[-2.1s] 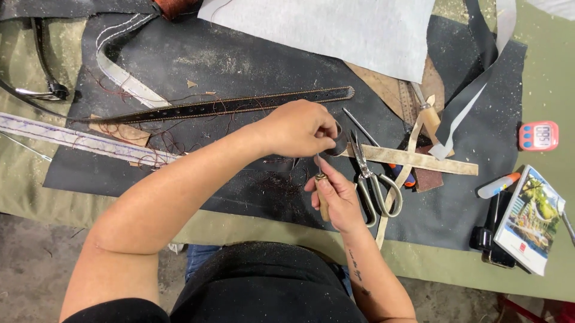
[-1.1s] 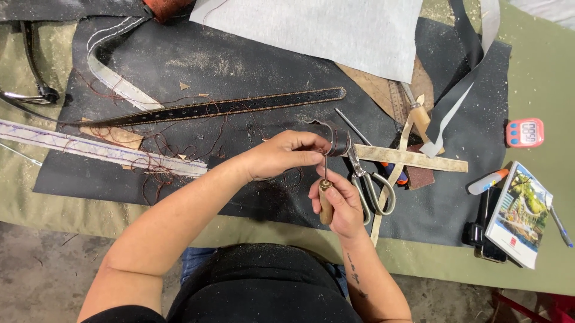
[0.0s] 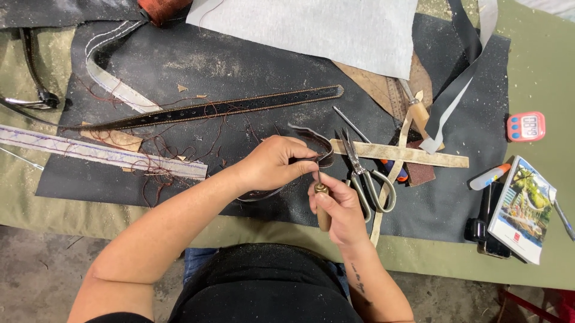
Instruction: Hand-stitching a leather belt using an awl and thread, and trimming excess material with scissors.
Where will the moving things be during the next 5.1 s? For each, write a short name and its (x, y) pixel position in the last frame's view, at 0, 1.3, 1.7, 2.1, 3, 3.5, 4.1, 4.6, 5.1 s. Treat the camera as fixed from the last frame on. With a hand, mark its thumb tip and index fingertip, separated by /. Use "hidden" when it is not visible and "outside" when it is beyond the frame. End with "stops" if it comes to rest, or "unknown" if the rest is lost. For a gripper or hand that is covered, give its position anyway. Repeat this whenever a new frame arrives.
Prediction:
wooden-handled awl: (322, 199) (314, 199) (311, 198) (319, 206) (312, 209) (297, 227) (280, 221) (282, 220) (292, 191)
short dark leather strap: (316, 161) (295, 172) (292, 178) (302, 176) (300, 177) (285, 185) (266, 193) (267, 192) (281, 165)
reddish-brown stitching thread: (292, 179) (299, 161) (291, 172) (296, 159) hidden hidden hidden hidden hidden
left hand: (319, 164)/(324, 164) (318, 132)/(340, 118) (335, 140)/(356, 126) (309, 113)/(315, 111) (309, 188)/(303, 154) (282, 190)/(287, 176) (262, 192)/(264, 190) (262, 192)/(268, 192) (278, 162)/(284, 163)
right hand: (318, 195)/(317, 173) (314, 187)/(305, 177) (312, 185)/(302, 176) (322, 191)/(307, 183) (318, 192)/(307, 182) (301, 209)/(291, 197) (279, 216)/(275, 196) (281, 219)/(277, 197) (291, 197)/(290, 169)

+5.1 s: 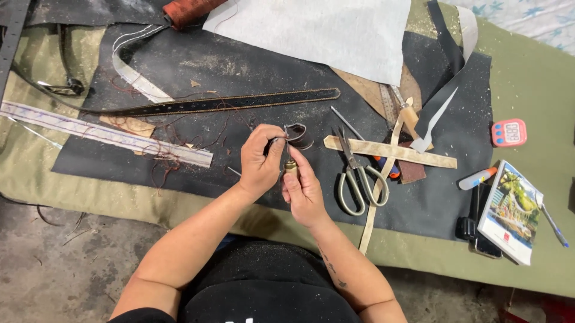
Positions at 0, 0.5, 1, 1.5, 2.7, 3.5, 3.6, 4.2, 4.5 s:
wooden-handled awl: (290, 169) (304, 138) (296, 137) (297, 137) (321, 123) (315, 126) (310, 123) (297, 128) (303, 126)
short dark leather strap: (282, 139) (300, 117) (288, 116) (275, 95) (304, 108) (289, 107) (289, 104) stops
left hand: (279, 136)/(284, 139) (296, 110)/(300, 111) (279, 103)/(282, 104) (269, 91)/(275, 93) (300, 106)/(299, 114) (284, 99)/(287, 107) (283, 96)/(286, 102) stops
right hand: (290, 174)/(290, 149) (303, 139)/(302, 121) (293, 143)/(294, 123) (297, 140)/(296, 123) (307, 115)/(310, 112) (302, 124)/(309, 115) (301, 125)/(308, 114) (298, 128)/(294, 117) (304, 125)/(299, 115)

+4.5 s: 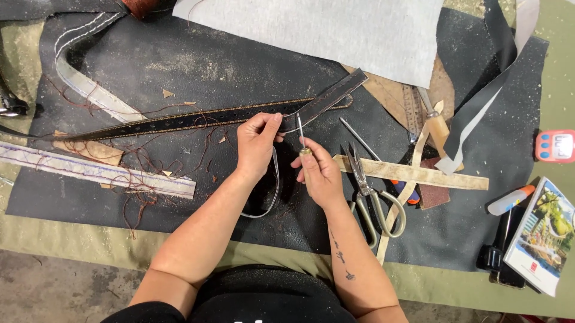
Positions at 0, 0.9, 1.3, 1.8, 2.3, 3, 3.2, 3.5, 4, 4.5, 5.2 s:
wooden-handled awl: (305, 154) (307, 159) (332, 162) (346, 165) (362, 163) (347, 164) (345, 162) (344, 160) (345, 160) (331, 171) (381, 167)
short dark leather strap: (285, 126) (293, 132) (308, 146) (325, 170) (327, 176) (324, 181) (328, 179) (326, 180) (320, 177) (321, 176) (307, 170)
reddish-brown stitching thread: hidden (295, 128) (310, 144) (313, 161) (298, 149) (299, 173) (302, 167) (301, 179) (287, 162) (303, 152) (223, 132)
left hand: (279, 114)/(284, 122) (288, 122)/(291, 131) (302, 144)/(309, 142) (317, 161)/(319, 154) (280, 136)/(283, 136) (289, 163)/(287, 167) (289, 142)/(290, 147) (275, 174)/(280, 161) (270, 136)/(270, 143) (285, 143)/(290, 146) (16, 79)/(27, 83)
right hand: (306, 155)/(301, 139) (309, 155)/(300, 142) (325, 149)/(324, 139) (342, 152)/(341, 130) (365, 150)/(369, 129) (345, 145)/(352, 135) (339, 146)/(349, 135) (337, 146)/(347, 134) (336, 147)/(358, 134) (316, 160)/(319, 151) (380, 149)/(387, 150)

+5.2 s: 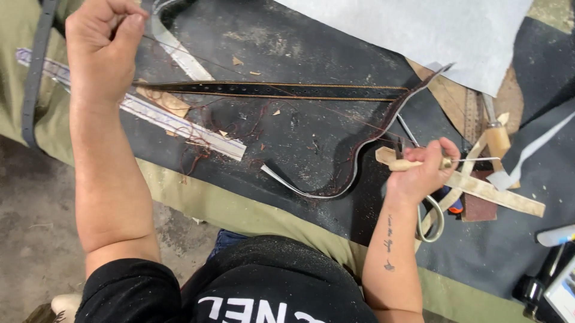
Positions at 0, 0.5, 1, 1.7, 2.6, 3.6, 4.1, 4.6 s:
wooden-handled awl: (431, 163) (442, 168) (462, 176) (475, 182) (436, 157) (375, 143) (355, 147) (353, 148)
short dark leather strap: (359, 148) (359, 148) (350, 135) (346, 134) (346, 141) (345, 123) (332, 114) (333, 115)
reddish-brown stitching thread: (287, 96) (355, 137) (383, 139) (384, 136) (304, 86) stops
left hand: (139, 16)/(146, 21) (259, 95)/(256, 77) (352, 132)/(355, 131) (338, 116)/(341, 115) (194, 35)/(198, 46) (340, 127)/(342, 120) (326, 116)/(335, 111) (327, 119)/(336, 112)
right hand: (434, 145)/(441, 147) (450, 148)/(457, 151) (471, 157)/(477, 158) (491, 164)/(496, 166) (432, 138)/(450, 128) (368, 149)/(369, 131) (350, 155)/(350, 139) (349, 154)/(348, 140)

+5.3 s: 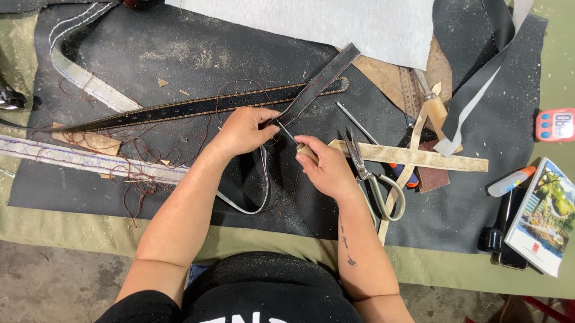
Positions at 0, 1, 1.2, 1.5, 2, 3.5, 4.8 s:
wooden-handled awl: (303, 149) (296, 151) (297, 150) (293, 149) (290, 150) (299, 150) (305, 151)
short dark leather strap: (276, 123) (283, 123) (287, 123) (295, 118) (293, 127) (275, 140) (279, 141)
reddish-brown stitching thread: (238, 92) (238, 92) (238, 92) (238, 92) (238, 92) (243, 100) (215, 60)
left hand: (277, 128)/(284, 114) (284, 123)/(279, 131) (288, 124)/(286, 124) (287, 126)/(289, 122) (283, 122)/(286, 122) (260, 128)/(268, 121) outside
right hand: (300, 157)/(296, 142) (293, 154)/(293, 129) (292, 150)/(294, 126) (292, 154)/(291, 132) (288, 153)/(287, 131) (297, 149)/(295, 128) (304, 147)/(302, 127)

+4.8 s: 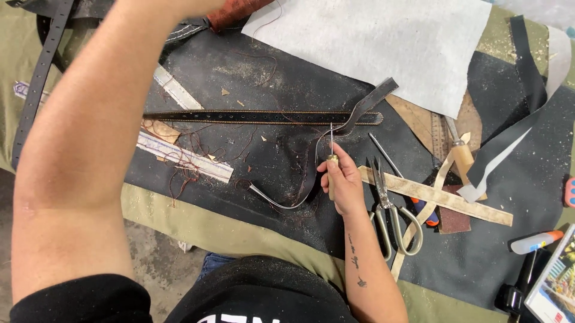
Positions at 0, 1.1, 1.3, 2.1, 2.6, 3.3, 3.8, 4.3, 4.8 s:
short dark leather strap: (311, 151) (311, 149) (311, 150) (320, 140) (318, 140) (329, 129) (332, 128) (323, 133) (321, 130)
reddish-brown stitching thread: (270, 76) (299, 65) (298, 64) (295, 60) (290, 59) (285, 46) stops
left hand: (226, 18)/(227, 19) (297, 40)/(289, 33) unknown

